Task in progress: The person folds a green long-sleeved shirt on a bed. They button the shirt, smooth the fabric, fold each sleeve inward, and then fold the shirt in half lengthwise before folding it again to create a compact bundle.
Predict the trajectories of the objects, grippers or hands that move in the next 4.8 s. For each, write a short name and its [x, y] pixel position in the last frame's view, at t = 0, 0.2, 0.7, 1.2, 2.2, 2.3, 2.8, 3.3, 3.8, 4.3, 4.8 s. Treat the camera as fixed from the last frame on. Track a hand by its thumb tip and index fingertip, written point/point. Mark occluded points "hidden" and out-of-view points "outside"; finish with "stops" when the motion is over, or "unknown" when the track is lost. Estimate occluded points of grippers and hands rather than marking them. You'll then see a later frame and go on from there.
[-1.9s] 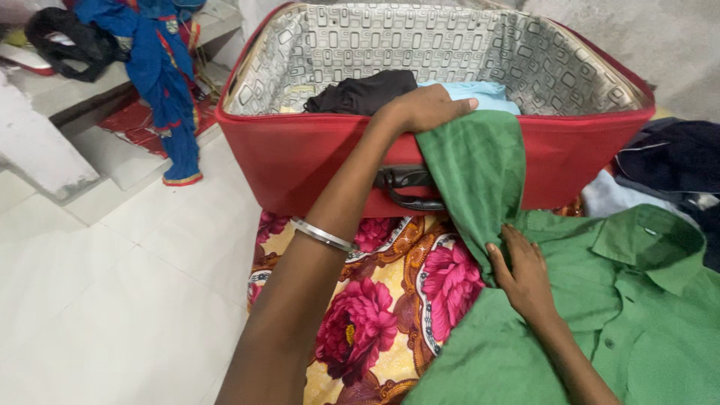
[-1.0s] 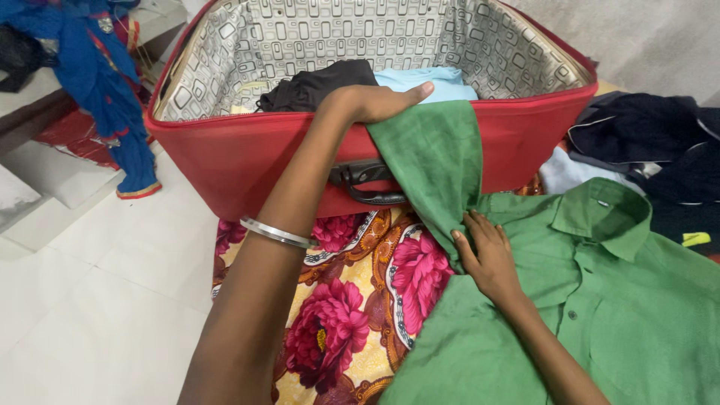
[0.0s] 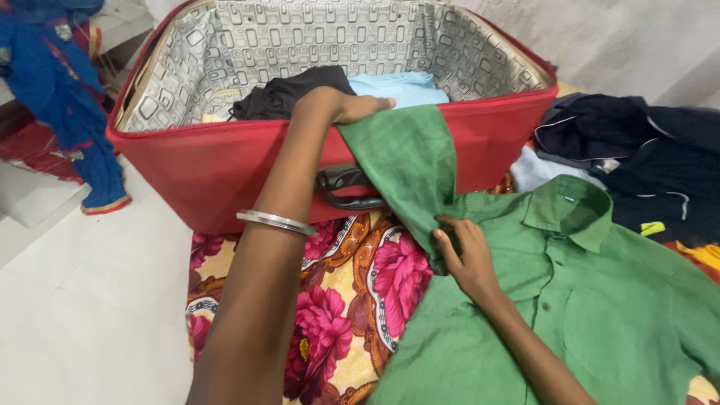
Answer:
green long-sleeved shirt: [542, 323] [541, 323] [541, 346] [545, 362] [647, 271] [653, 257] [688, 260] [651, 257] [628, 292] [579, 315] [575, 305]
left hand: [392, 102]/[365, 106] [384, 109]/[372, 108] [357, 119]/[350, 90] [416, 200]/[448, 152] [334, 152]/[337, 153] [346, 127]/[335, 122] [389, 74]/[369, 78] [374, 73]/[367, 86] [336, 117]/[322, 123] [328, 114]/[325, 117] [326, 124]/[326, 131]
right hand: [437, 234]/[440, 219] [435, 236]/[438, 219] [421, 251]/[431, 214] [469, 239]/[471, 219] [449, 79]/[446, 71] [451, 57]/[445, 53] [441, 18]/[442, 4] [458, 85]/[457, 83] [512, 88]/[513, 80] [481, 209]/[483, 197] [472, 215]/[477, 208]

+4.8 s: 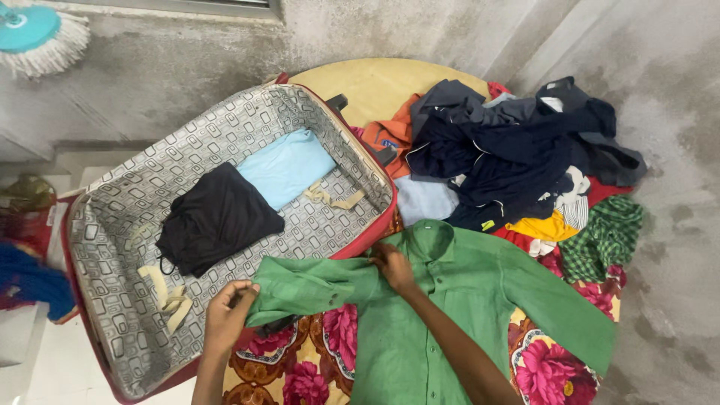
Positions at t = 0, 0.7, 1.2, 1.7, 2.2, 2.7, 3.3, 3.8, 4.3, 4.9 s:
green long-sleeved shirt: [430, 323] [430, 325] [429, 328] [426, 338] [423, 331] [422, 326] [423, 326] [419, 335] [428, 326] [425, 332]
left hand: [255, 290]/[256, 288] [256, 288]/[250, 286] [276, 296]/[263, 298] [280, 295]/[272, 291] [363, 328]/[357, 319] [408, 354]/[404, 341] [417, 350]/[416, 336] [358, 298]/[350, 288] [364, 308]/[355, 293] [403, 350]/[377, 317]
right hand: [372, 260]/[375, 249] [393, 240]/[395, 228] [314, 281]/[329, 237] [323, 324]/[321, 301] [343, 289]/[345, 275] [358, 267]/[366, 244] [420, 291]/[408, 287] [463, 300]/[458, 291] [460, 326]/[469, 304] [454, 327]/[467, 302]

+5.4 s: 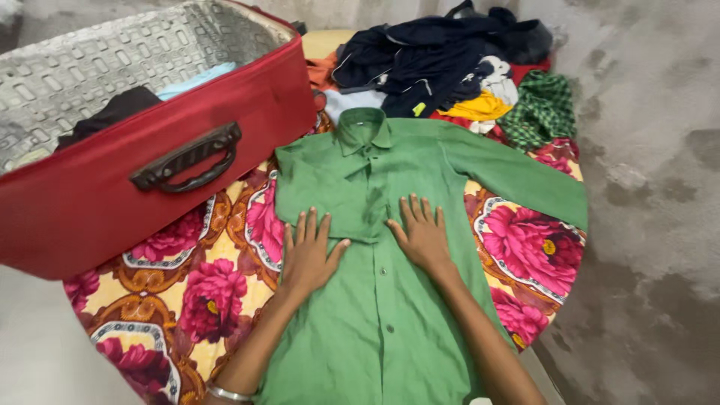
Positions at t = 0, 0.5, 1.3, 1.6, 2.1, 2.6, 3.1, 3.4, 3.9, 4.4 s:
green long-sleeved shirt: [377, 242] [377, 244] [378, 246] [385, 252] [386, 256] [379, 263] [391, 265] [389, 263] [376, 259] [378, 261]
left hand: [345, 244]/[324, 214] [344, 248]/[325, 216] [340, 257]/[321, 226] [316, 326]/[296, 289] [277, 378]/[266, 376] outside/[261, 397] [307, 196]/[289, 183] [331, 232]/[313, 194] [172, 211]/[166, 204] [165, 236]/[140, 227]
right hand: [390, 225]/[406, 198] [391, 228]/[406, 200] [393, 227]/[406, 203] [447, 306]/[461, 274] [510, 302]/[504, 295] [517, 344]/[514, 287] [374, 240]/[390, 205] [379, 193]/[382, 175] [297, 222]/[302, 191] [302, 225]/[307, 194]

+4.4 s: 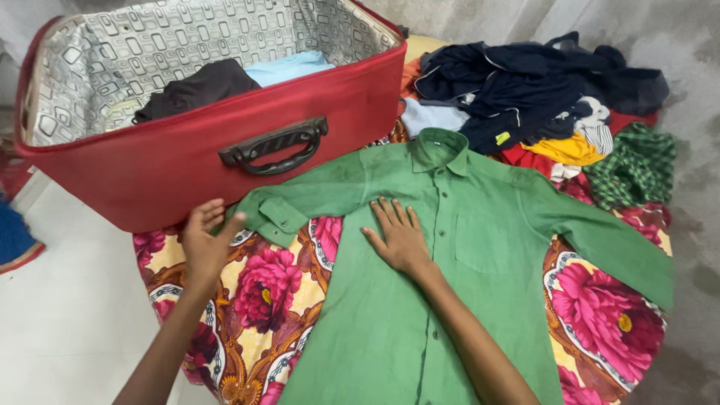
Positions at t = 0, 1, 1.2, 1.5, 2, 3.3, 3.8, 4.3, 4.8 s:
green long-sleeved shirt: [434, 287] [433, 290] [435, 287] [433, 287] [434, 288] [434, 289] [437, 279] [432, 275] [433, 262]
left hand: [239, 214]/[217, 201] [2, 52]/[33, 34] outside/[30, 6] [138, 96]/[68, 65] [286, 124]/[285, 116] [269, 146]/[258, 124] [276, 130]/[256, 123] [249, 111]/[237, 106] [223, 87]/[215, 104]
right hand: [365, 232]/[375, 202] [363, 233]/[372, 204] [363, 232]/[370, 206] [363, 231]/[369, 205] [365, 231]/[371, 206] [370, 233]/[372, 207] [340, 132]/[333, 118] [313, 124]/[319, 112] [285, 129]/[264, 90]

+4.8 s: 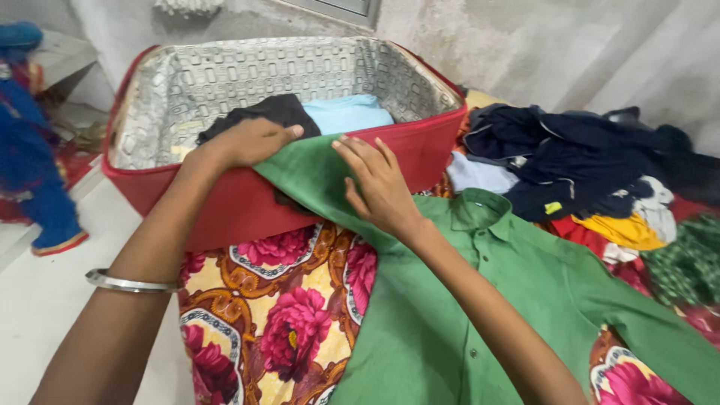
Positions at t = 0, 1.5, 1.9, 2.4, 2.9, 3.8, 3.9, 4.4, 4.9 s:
green long-sleeved shirt: [475, 335] [470, 312] [471, 312] [467, 306] [460, 302] [468, 306] [468, 306] [466, 306] [469, 299]
left hand: [298, 132]/[284, 143] [245, 154]/[230, 154] [247, 150]/[233, 154] [252, 146]/[237, 151] [278, 149]/[254, 141] [221, 101]/[179, 104] [220, 93]/[181, 88] [311, 121]/[297, 127] [313, 122]/[304, 130]
right hand: [350, 181]/[341, 146] [378, 156]/[385, 123] [375, 138]/[369, 132] [348, 123]/[343, 114] [320, 151]/[335, 145] [325, 142]/[333, 144] [326, 141]/[334, 145] [333, 159]/[343, 144] [387, 140]/[391, 101]

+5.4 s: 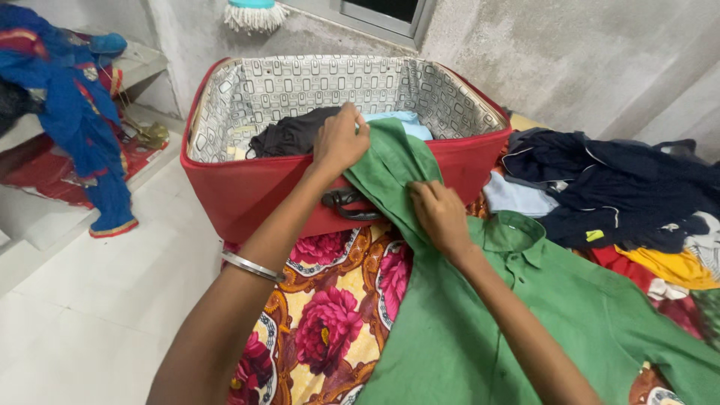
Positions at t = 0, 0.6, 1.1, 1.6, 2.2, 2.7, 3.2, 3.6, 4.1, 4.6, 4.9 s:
green long-sleeved shirt: [501, 337] [496, 355] [499, 358] [500, 354] [499, 353] [501, 347] [501, 343] [502, 342] [501, 335] [499, 340] [502, 341]
left hand: [367, 127]/[359, 123] [446, 161]/[440, 153] [512, 235]/[510, 227] [473, 237]/[474, 222] [424, 262]/[427, 244] [406, 257]/[415, 247] [406, 255]/[412, 248] [403, 261]/[418, 242] [406, 261]/[419, 242] [403, 261]/[413, 230] [401, 260]/[416, 240]
right hand: [412, 197]/[411, 187] [433, 205]/[425, 201] [483, 227]/[477, 219] [497, 227]/[461, 225] [456, 219]/[457, 213] [434, 219]/[445, 214] [436, 210]/[433, 217] [442, 215]/[447, 207] [452, 207]/[451, 203] [485, 252]/[499, 241] [505, 275]/[527, 256]

